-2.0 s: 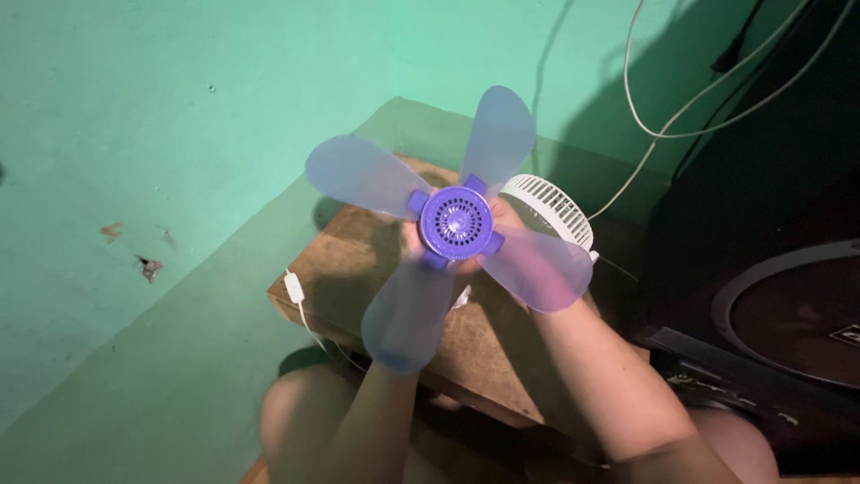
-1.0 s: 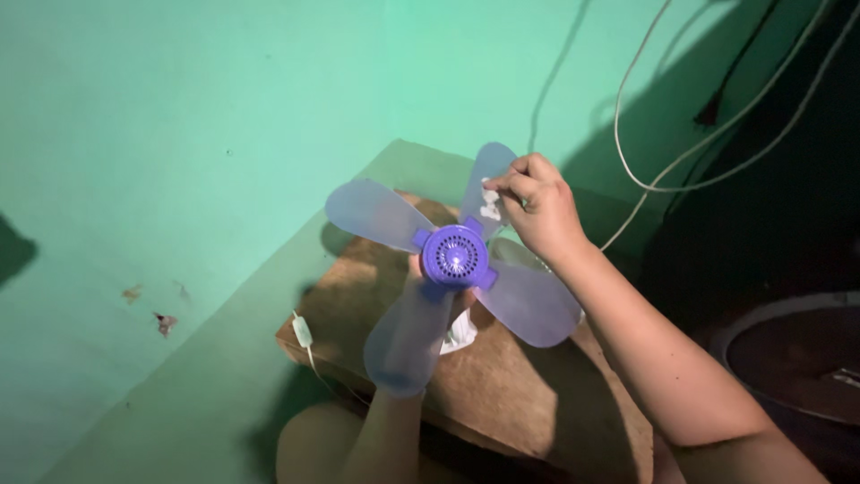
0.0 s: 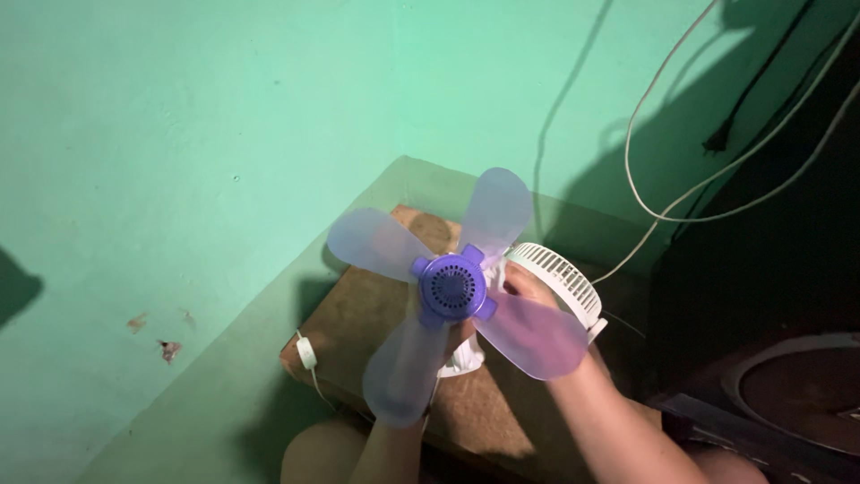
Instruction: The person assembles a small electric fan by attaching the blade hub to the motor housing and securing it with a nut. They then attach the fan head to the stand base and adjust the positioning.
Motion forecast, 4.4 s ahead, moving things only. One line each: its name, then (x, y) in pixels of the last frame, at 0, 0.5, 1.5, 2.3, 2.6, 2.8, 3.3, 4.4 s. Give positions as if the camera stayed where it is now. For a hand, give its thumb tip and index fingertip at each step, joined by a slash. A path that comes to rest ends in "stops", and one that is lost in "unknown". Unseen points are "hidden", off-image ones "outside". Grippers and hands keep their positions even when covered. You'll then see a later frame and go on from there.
white clip fan with purple blades: (453, 286) (450, 295) (451, 290) (454, 287) (462, 292) (481, 306) (490, 318) (482, 315)
crumpled white wipe: (494, 274) (486, 273) (473, 248) (512, 227) (513, 210) (445, 265) (407, 202) (452, 200)
left hand: (463, 282)/(456, 259) (470, 285)/(460, 259) (464, 288)/(447, 262) (462, 288)/(441, 260) (472, 300)/(447, 264) (503, 320)/(471, 267) (484, 303)/(487, 287) (452, 288)/(485, 293)
right hand: (496, 265)/(480, 261) (488, 271)/(479, 281) (493, 259)/(492, 249) (523, 241)/(514, 229) (519, 229)/(512, 216) (464, 265)/(452, 259) (404, 197)/(400, 197) (445, 200)/(447, 210)

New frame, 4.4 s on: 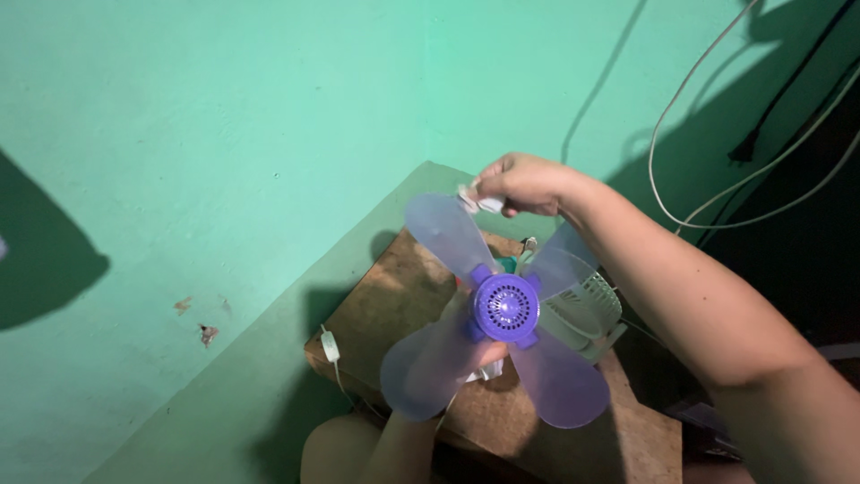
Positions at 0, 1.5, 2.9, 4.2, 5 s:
white clip fan with purple blades: (505, 309) (498, 237) (527, 193) (511, 186) (507, 179)
crumpled white wipe: (478, 200) (494, 265) (566, 182) (531, 221) (521, 230)
left hand: (477, 282)/(508, 288) (459, 227)/(489, 219) (480, 161)/(521, 162) (491, 183)/(489, 170) (515, 202)/(481, 173)
right hand: (471, 201)/(472, 210) (507, 280)/(494, 262) (577, 197)/(568, 167) (564, 242)/(536, 219) (531, 257)/(525, 227)

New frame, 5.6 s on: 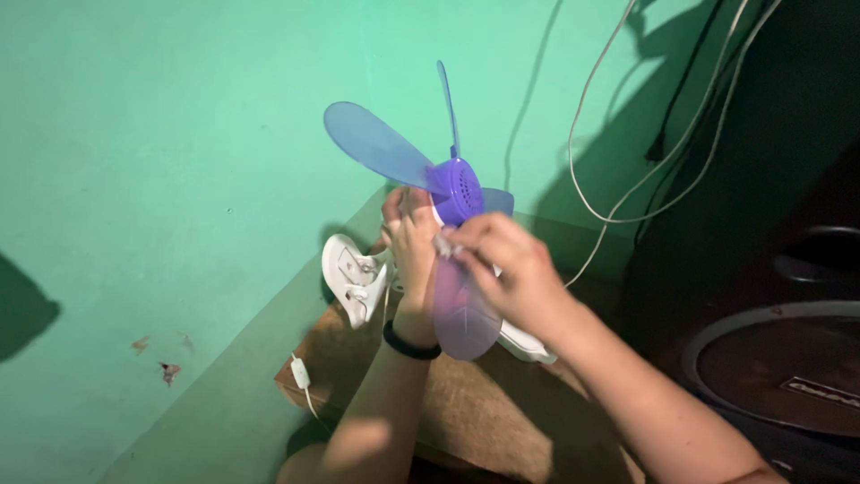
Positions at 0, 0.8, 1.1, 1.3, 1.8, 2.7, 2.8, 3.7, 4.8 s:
white clip fan with purple blades: (450, 194) (436, 186) (438, 186) (437, 187) (437, 176) (398, 184) (394, 183) (387, 228) (381, 259)
crumpled white wipe: (445, 246) (430, 304) (443, 255) (448, 294) (450, 236) (444, 353) (468, 304) (430, 212) (470, 222)
left hand: (457, 213)/(426, 184) (451, 199)/(410, 161) (433, 194)/(412, 153) (429, 193)/(409, 152) (441, 191)/(404, 159) (416, 182)/(389, 168) (401, 174)/(382, 165) (342, 221)/(369, 215) (343, 224)/(359, 210)
right hand: (462, 269)/(449, 240) (443, 346)/(427, 330) (457, 299)/(438, 272) (464, 335)/(452, 320) (468, 261)/(450, 241) (479, 366)/(461, 351) (511, 306)/(487, 295) (445, 243)/(427, 216) (466, 228)/(463, 224)

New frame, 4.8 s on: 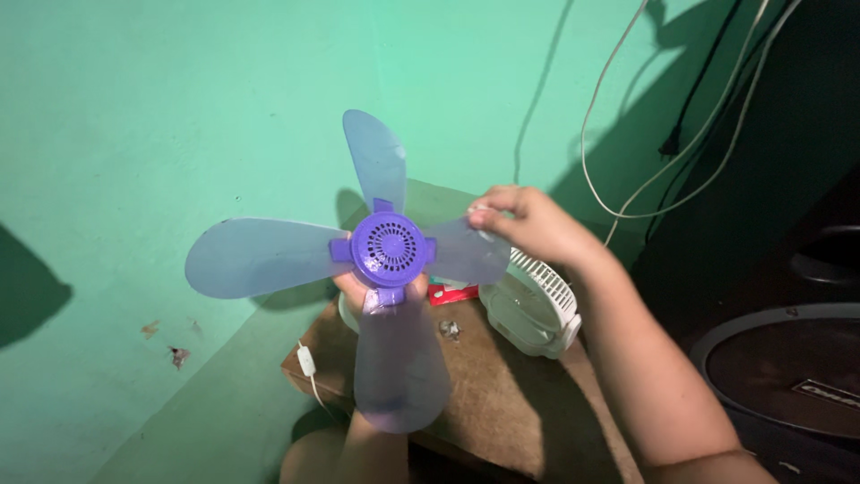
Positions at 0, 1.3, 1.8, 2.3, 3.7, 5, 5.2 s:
white clip fan with purple blades: (387, 250) (443, 226) (420, 211) (396, 207) (484, 111) (438, 145) (436, 143)
crumpled white wipe: (478, 215) hidden hidden (432, 244) (507, 176) (466, 201) hidden
left hand: (349, 213)/(366, 199) (450, 282)/(422, 237) (421, 242)/(421, 235) (395, 229)/(401, 236) (395, 350)/(424, 324) (329, 230)/(318, 205) (397, 204)/(338, 154)
right hand: (474, 221)/(471, 217) (473, 234)/(458, 226) (465, 192)/(453, 197) (437, 245)/(430, 235) (505, 185)/(487, 178) (471, 206)/(449, 203) (470, 209)/(442, 221)

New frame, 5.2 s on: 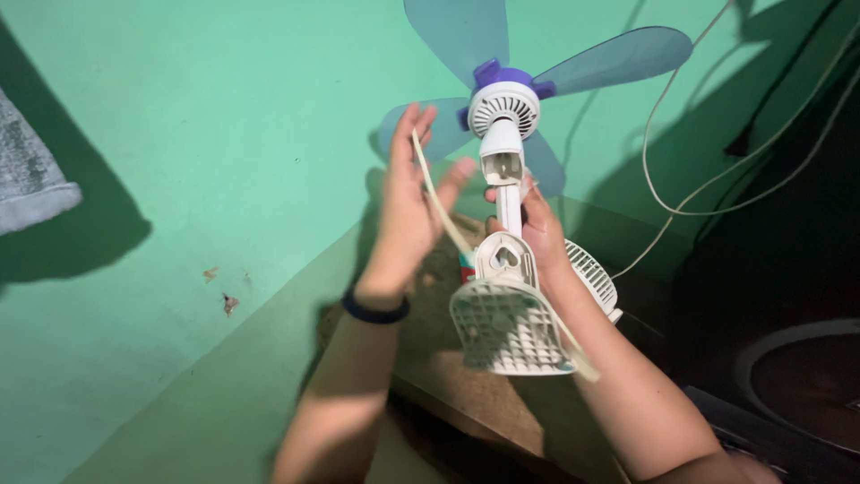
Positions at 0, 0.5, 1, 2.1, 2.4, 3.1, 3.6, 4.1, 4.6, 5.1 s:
white clip fan with purple blades: (504, 112) (489, 134) (466, 170) (442, 214) (441, 211) (440, 211) (436, 207) (439, 202) (440, 200) (447, 186)
crumpled white wipe: hidden hidden hidden (513, 213) (486, 224) (486, 225) (486, 221) (496, 226) (489, 230) (493, 218)
left hand: (464, 165)/(413, 111) (466, 161)/(504, 178) (455, 160)/(507, 192) (446, 205)/(499, 207) (445, 200)/(492, 213) (438, 204)/(489, 209) (436, 193)/(495, 199) (456, 192)/(492, 195) (442, 187)/(485, 192) (449, 174)/(495, 180)
right hand: (530, 182)/(499, 191) (514, 215)/(490, 222) (513, 216)/(490, 231) (525, 202)/(519, 199) (493, 245)/(487, 223) (505, 258)/(496, 239) (501, 255)/(494, 228) (502, 253)/(495, 242) (500, 258)/(490, 240) (501, 250)/(494, 239)

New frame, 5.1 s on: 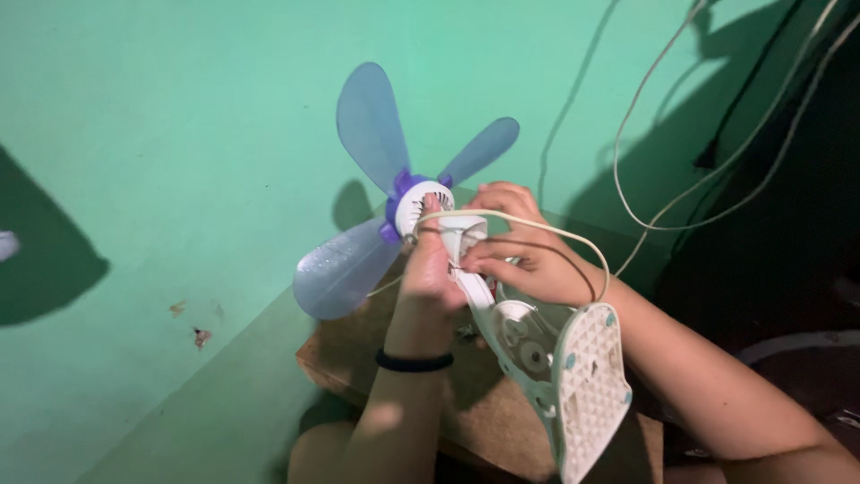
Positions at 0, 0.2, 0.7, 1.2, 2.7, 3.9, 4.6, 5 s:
white clip fan with purple blades: (425, 208) (424, 203) (424, 178) (399, 178) (419, 246) (431, 258) (430, 264) (428, 265)
crumpled white wipe: (470, 242) (496, 222) (472, 197) (450, 202) (461, 259) (470, 258) (468, 253) (463, 258)
left hand: (426, 197)/(472, 201) (419, 194)/(464, 205) (420, 165)/(471, 170) (397, 162)/(438, 178) (414, 235)/(460, 241) (429, 244)/(476, 246) (429, 251)/(470, 249) (425, 245)/(472, 249)
right hand: (480, 273)/(473, 263) (509, 251)/(504, 243) (466, 223)/(482, 187) (448, 226)/(447, 221) (478, 263)/(478, 252) (456, 257)/(464, 247) (470, 258)/(467, 241) (468, 274)/(465, 255)

